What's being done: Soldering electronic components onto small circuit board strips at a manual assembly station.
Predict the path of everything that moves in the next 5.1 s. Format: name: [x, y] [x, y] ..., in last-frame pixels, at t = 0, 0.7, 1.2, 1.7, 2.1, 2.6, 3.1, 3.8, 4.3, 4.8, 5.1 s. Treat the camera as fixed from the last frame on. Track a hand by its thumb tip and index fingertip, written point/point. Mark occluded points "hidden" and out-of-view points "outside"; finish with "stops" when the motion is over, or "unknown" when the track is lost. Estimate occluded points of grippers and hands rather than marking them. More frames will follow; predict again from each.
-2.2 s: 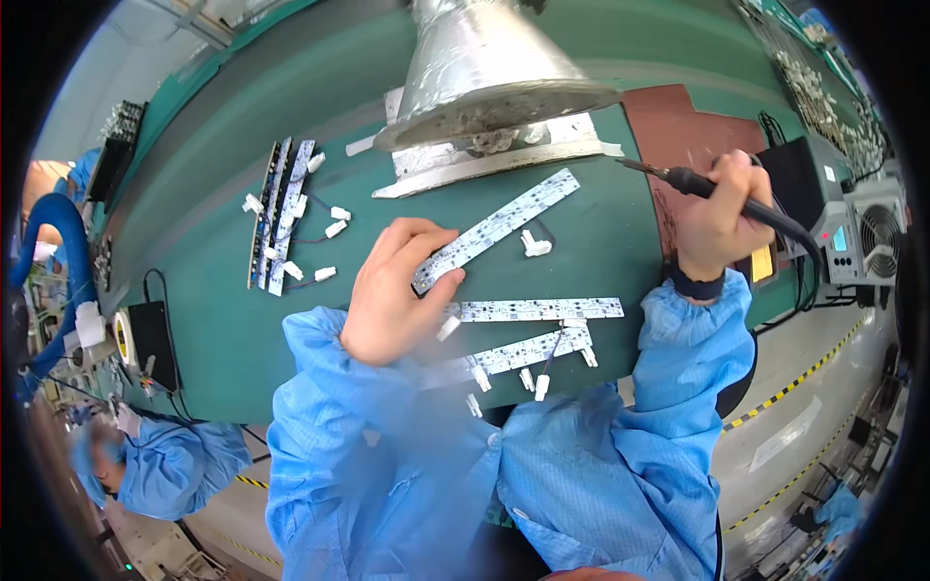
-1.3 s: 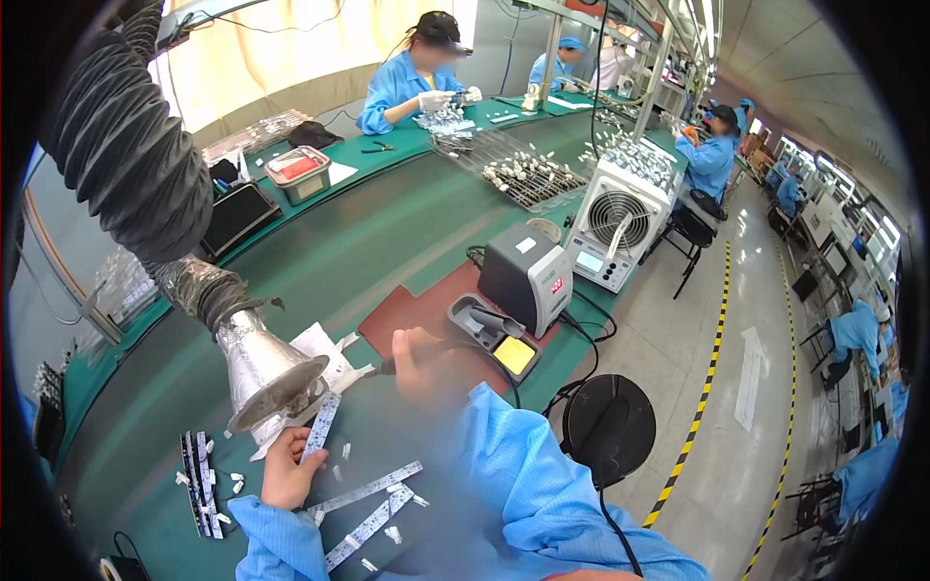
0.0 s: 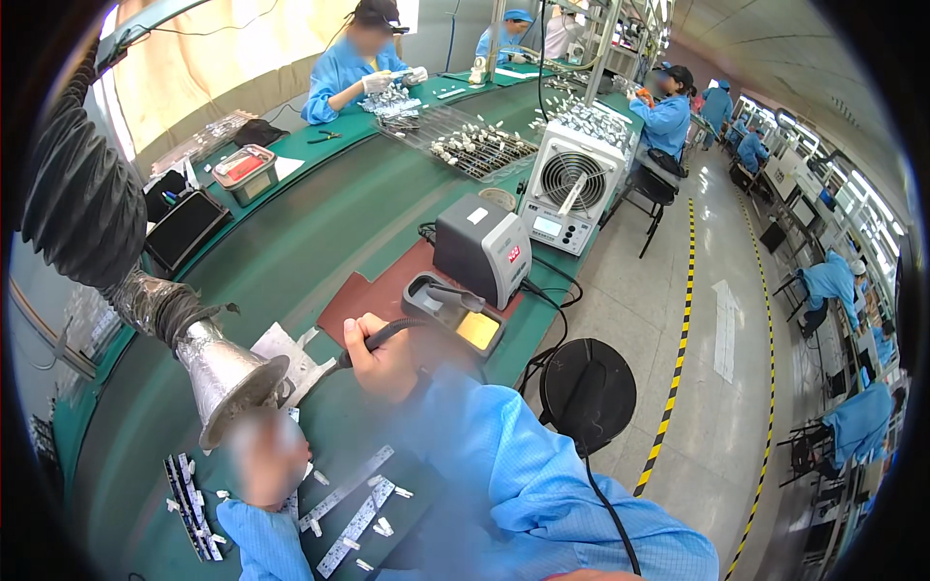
white circuit strip with wired connectors: [294, 445] [298, 449] [175, 511] [183, 513] hidden hidden hidden hidden hidden hidden hidden
white circuit strip with wired connectors: [346, 488] [346, 488] [346, 488] [346, 488] [346, 488] [346, 488] [346, 488] [346, 488] [346, 488] [344, 486] [317, 459]
left hand: [305, 447]/[293, 422] [303, 485]/[286, 462] [196, 557]/[184, 543] [188, 539]/[180, 524] unknown
right hand: [349, 322]/[364, 347] [362, 305]/[373, 334] [368, 302]/[379, 331] [369, 304]/[380, 332] [357, 308]/[367, 335] [357, 309]/[368, 336] [356, 309]/[367, 336] [354, 311]/[365, 336] [348, 318]/[365, 345] [355, 314]/[369, 341] [371, 306]/[380, 334]

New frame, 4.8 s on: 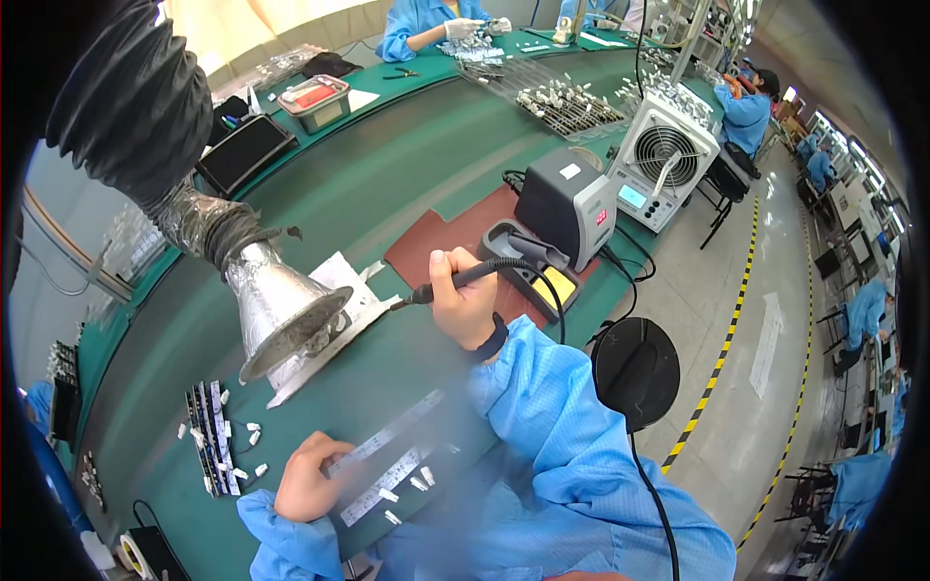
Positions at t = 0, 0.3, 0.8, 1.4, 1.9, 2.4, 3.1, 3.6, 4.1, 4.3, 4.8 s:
black soldering iron: [439, 288] [450, 284] [419, 354] [368, 416] [365, 415] [377, 409] [407, 361] [403, 362] [431, 330] [433, 315] [429, 312]
white circuit strip with wired connectors: [387, 433] [362, 400] [361, 384] [356, 385] stops
left hand: [353, 468]/[347, 449] [337, 433]/[334, 419] [346, 425]/[338, 402] stops
right hand: [433, 253]/[442, 283] [452, 246]/[456, 278] [416, 330]/[419, 341] [360, 402]/[378, 402] [357, 402]/[373, 401] [372, 392]/[389, 392] [399, 334]/[414, 351] [396, 334]/[415, 352] [426, 294]/[440, 321] [429, 278]/[444, 310] [425, 276]/[436, 305]

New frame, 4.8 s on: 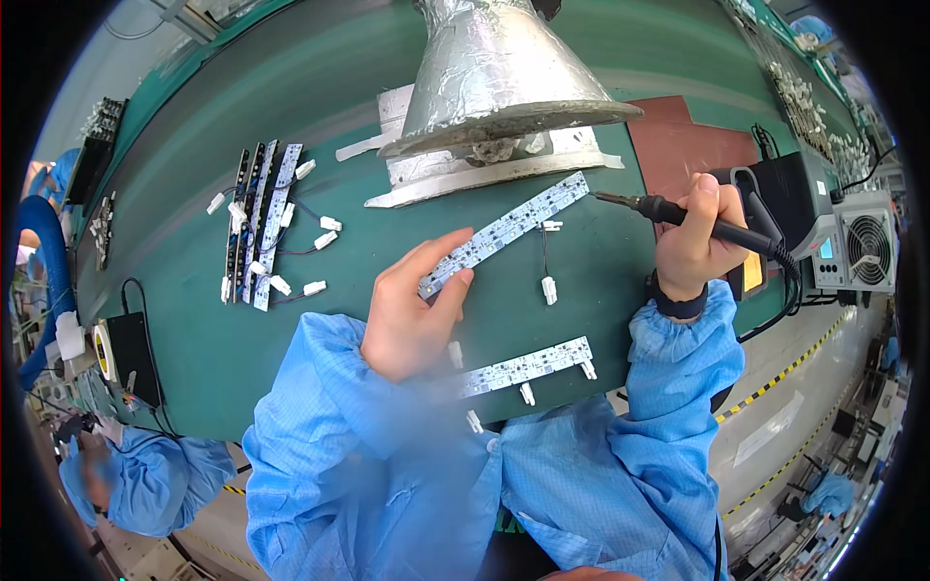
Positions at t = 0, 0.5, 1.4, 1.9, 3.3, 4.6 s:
black soldering iron: [680, 215] [675, 214] [673, 212] [720, 209] [713, 193] [715, 192]
white circuit strip with wired connectors: [504, 232] [504, 232] [503, 232] [503, 232] [448, 252] [240, 221]
right hand: [708, 177]/[688, 212] [701, 177]/[683, 210] [700, 173]/[681, 207] [756, 181]/[732, 209] [741, 165]/[719, 189] [739, 160]/[716, 177]

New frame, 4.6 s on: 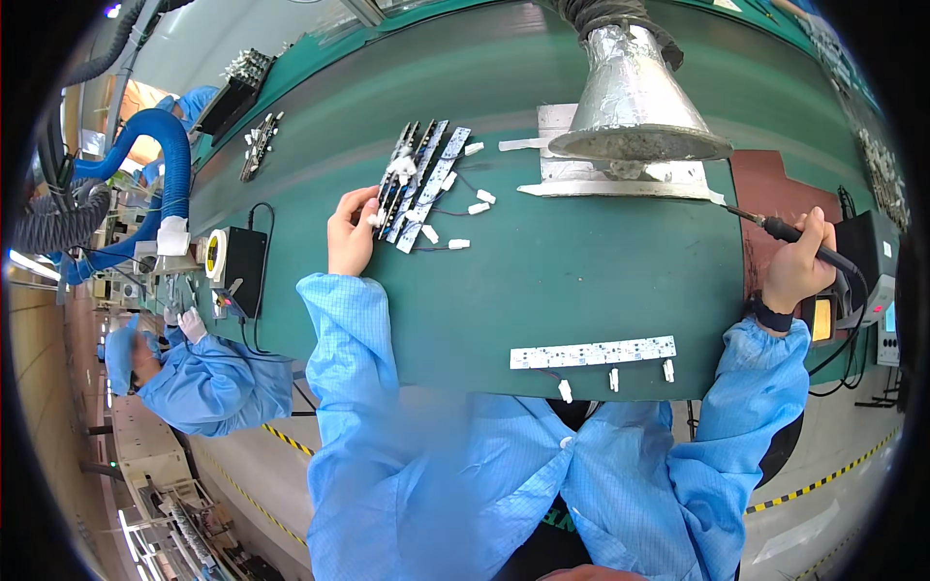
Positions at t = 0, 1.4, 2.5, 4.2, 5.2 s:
black soldering iron: [795, 237] [797, 237] [775, 253] [646, 302] [698, 269]
white circuit strip with wired connectors: [593, 353] [593, 353] [607, 238] stops
pile of wired circuit strips: [421, 184] [488, 52] [520, 74] stops
left hand: [370, 201]/[372, 190] [476, 81]/[458, 58] [573, 266]/[570, 239] [571, 271]/[584, 235] [569, 272]/[584, 238]
right hand: [815, 208]/[797, 224] [821, 210]/[805, 228] [808, 230]/[787, 255] [653, 287]/[661, 296] [719, 245]/[711, 269]

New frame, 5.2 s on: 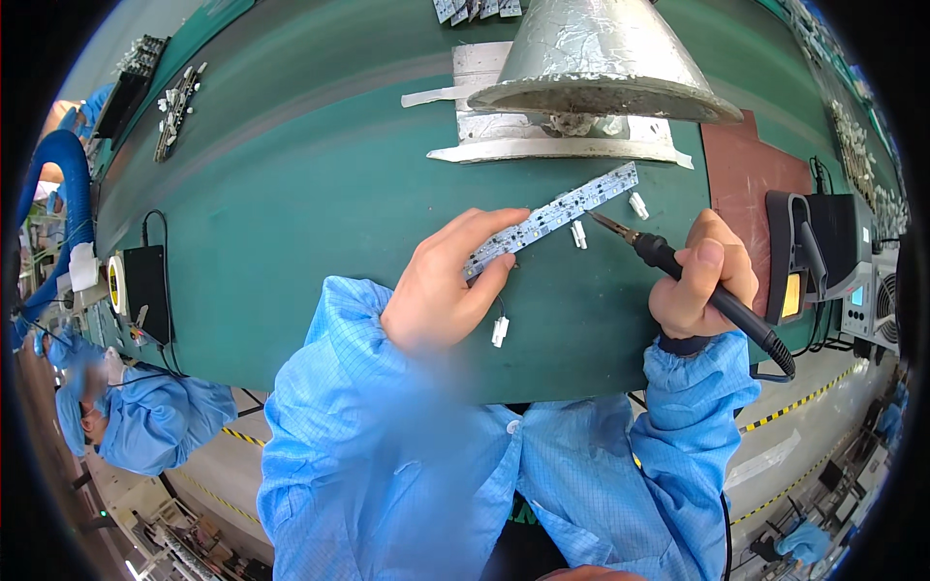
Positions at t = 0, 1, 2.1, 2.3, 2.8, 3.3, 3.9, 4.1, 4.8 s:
black soldering iron: [676, 264] [681, 261] [718, 227] [718, 226] [767, 230] [758, 235] [763, 231] [760, 229] [755, 236]
white circuit strip with wired connectors: [554, 216] [551, 217] [554, 219] [554, 219] [550, 219] [313, 72] hidden hidden hidden
bundle of wired circuit strips: [179, 110] [179, 110] [179, 110] [179, 110] [179, 110] [179, 110] [179, 110] [179, 110] [219, 67]
left hand: [504, 259]/[522, 216] [504, 260]/[522, 217] [509, 263]/[517, 221] [511, 265]/[518, 223] [497, 269]/[510, 221] [280, 120]/[277, 99] outside [556, 11]/[549, 1] [229, 113]/[187, 110]
right hand: [708, 241]/[690, 262] [718, 235]/[701, 256] [748, 197]/[723, 220] [748, 197]/[723, 220] [810, 213]/[782, 235] [791, 212]/[767, 238] [779, 202]/[771, 236] [776, 199]/[766, 234] [787, 214]/[762, 238]

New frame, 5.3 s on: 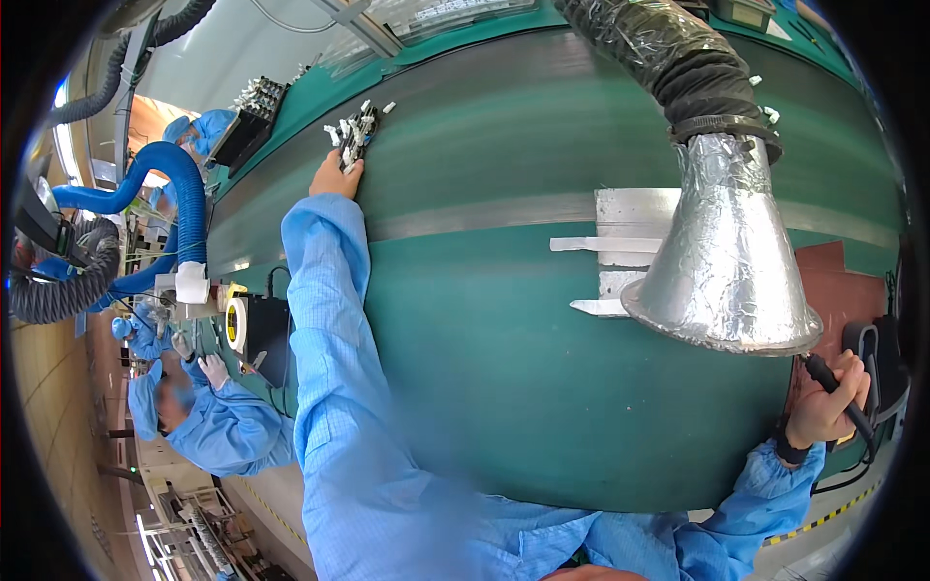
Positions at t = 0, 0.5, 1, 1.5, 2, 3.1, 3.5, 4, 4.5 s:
black soldering iron: [828, 381] [828, 365] [823, 356] [819, 362] [827, 358] [814, 365] stops
bundle of wired circuit strips: [356, 138] [378, 213] [613, 426] [662, 464] stops
white circuit strip with wired connectors: hidden hidden hidden [654, 429] [669, 372] [636, 343] [642, 336] [643, 334] [631, 334]
left hand: [363, 161]/[339, 152] [342, 230]/[366, 217] [567, 455]/[601, 427] [591, 478]/[628, 410] [615, 410]/[628, 378] [589, 367]/[595, 334] [587, 354]/[602, 324] [589, 357]/[610, 319] [574, 359]/[596, 323]
right hand: [858, 363]/[838, 383] [854, 342]/[835, 366] [849, 331]/[827, 352] [850, 336]/[825, 359] [858, 332]/[833, 355] [844, 342]/[819, 363] unknown

